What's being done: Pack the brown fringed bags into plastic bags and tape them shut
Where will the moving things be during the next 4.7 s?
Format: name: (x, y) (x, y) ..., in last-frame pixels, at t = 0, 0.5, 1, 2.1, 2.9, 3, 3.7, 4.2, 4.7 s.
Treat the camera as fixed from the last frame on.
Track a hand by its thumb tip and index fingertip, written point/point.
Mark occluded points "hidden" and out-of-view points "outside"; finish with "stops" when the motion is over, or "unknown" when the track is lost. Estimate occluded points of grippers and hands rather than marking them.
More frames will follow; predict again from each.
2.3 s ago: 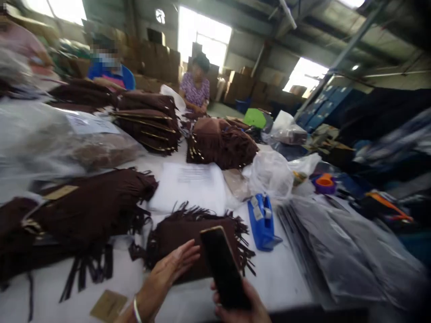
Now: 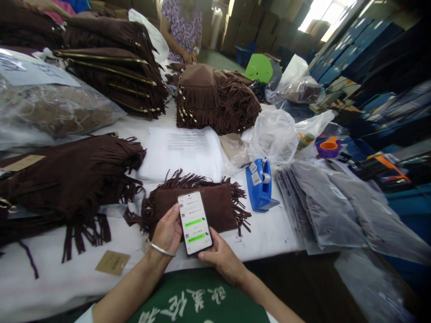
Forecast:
smartphone: (195, 223) (194, 222) (179, 219) (193, 222) (192, 220) (192, 220) (192, 221) (194, 225) (196, 225)
left hand: (184, 206)/(186, 202) (175, 206)/(181, 202) (159, 204)/(171, 199) (182, 205)/(185, 201) (180, 203)/(185, 199) (180, 203)/(185, 199) (180, 204)/(184, 201) (182, 206)/(186, 202) (183, 206)/(187, 202)
right hand: (201, 259)/(200, 227) (173, 231)/(179, 209) unknown

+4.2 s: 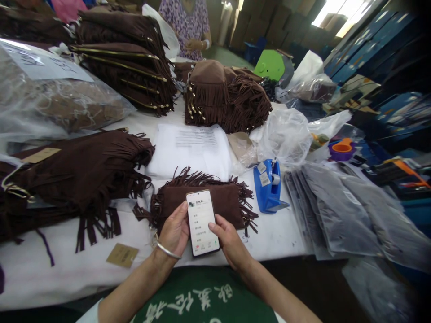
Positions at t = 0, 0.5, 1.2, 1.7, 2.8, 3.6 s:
smartphone: (203, 223) (204, 223) (203, 227) (201, 224) (181, 205) (178, 207)
left hand: (191, 204)/(194, 199) (192, 204)/(195, 200) (193, 206)/(196, 203) (191, 203)/(195, 200) (162, 178)/(172, 174) (162, 179)/(174, 177)
right hand: (210, 225)/(204, 216) (207, 215)/(202, 212) (220, 211)/(203, 212) (221, 208)/(200, 211) (198, 210)/(194, 192) (199, 205)/(188, 193)

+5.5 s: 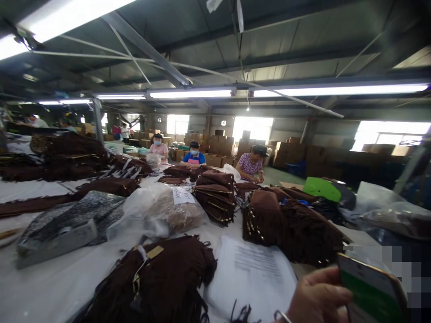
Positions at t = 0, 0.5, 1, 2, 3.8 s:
smartphone: (370, 298) (360, 294) outside outside outside
left hand: (347, 301)/(359, 281) (342, 299)/(354, 279) (335, 297)/(337, 277) outside/(348, 300) outside/(349, 299)

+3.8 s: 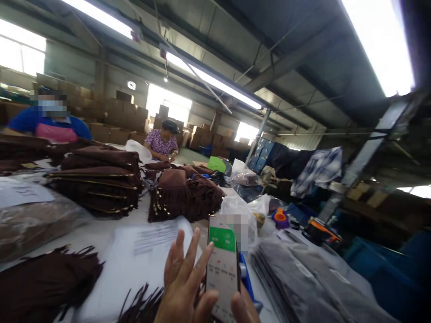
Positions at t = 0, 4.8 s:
left hand: (211, 288)/(209, 246) (201, 318)/(206, 265)
right hand: (238, 298)/(208, 275) (239, 277)/(211, 274)

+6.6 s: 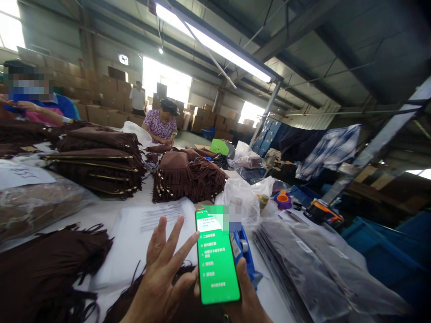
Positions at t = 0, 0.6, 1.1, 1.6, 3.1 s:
smartphone: (216, 255) (219, 250) (217, 254) (217, 252) (226, 259)
left hand: (192, 269)/(197, 237) (196, 279)/(200, 244) (200, 272)/(203, 237) (200, 259)/(202, 229) outside/(219, 290)
right hand: (242, 258)/(202, 273) (245, 254)/(204, 260) (249, 263)/(203, 269) (244, 263)/(208, 261) (252, 263)/(214, 267)

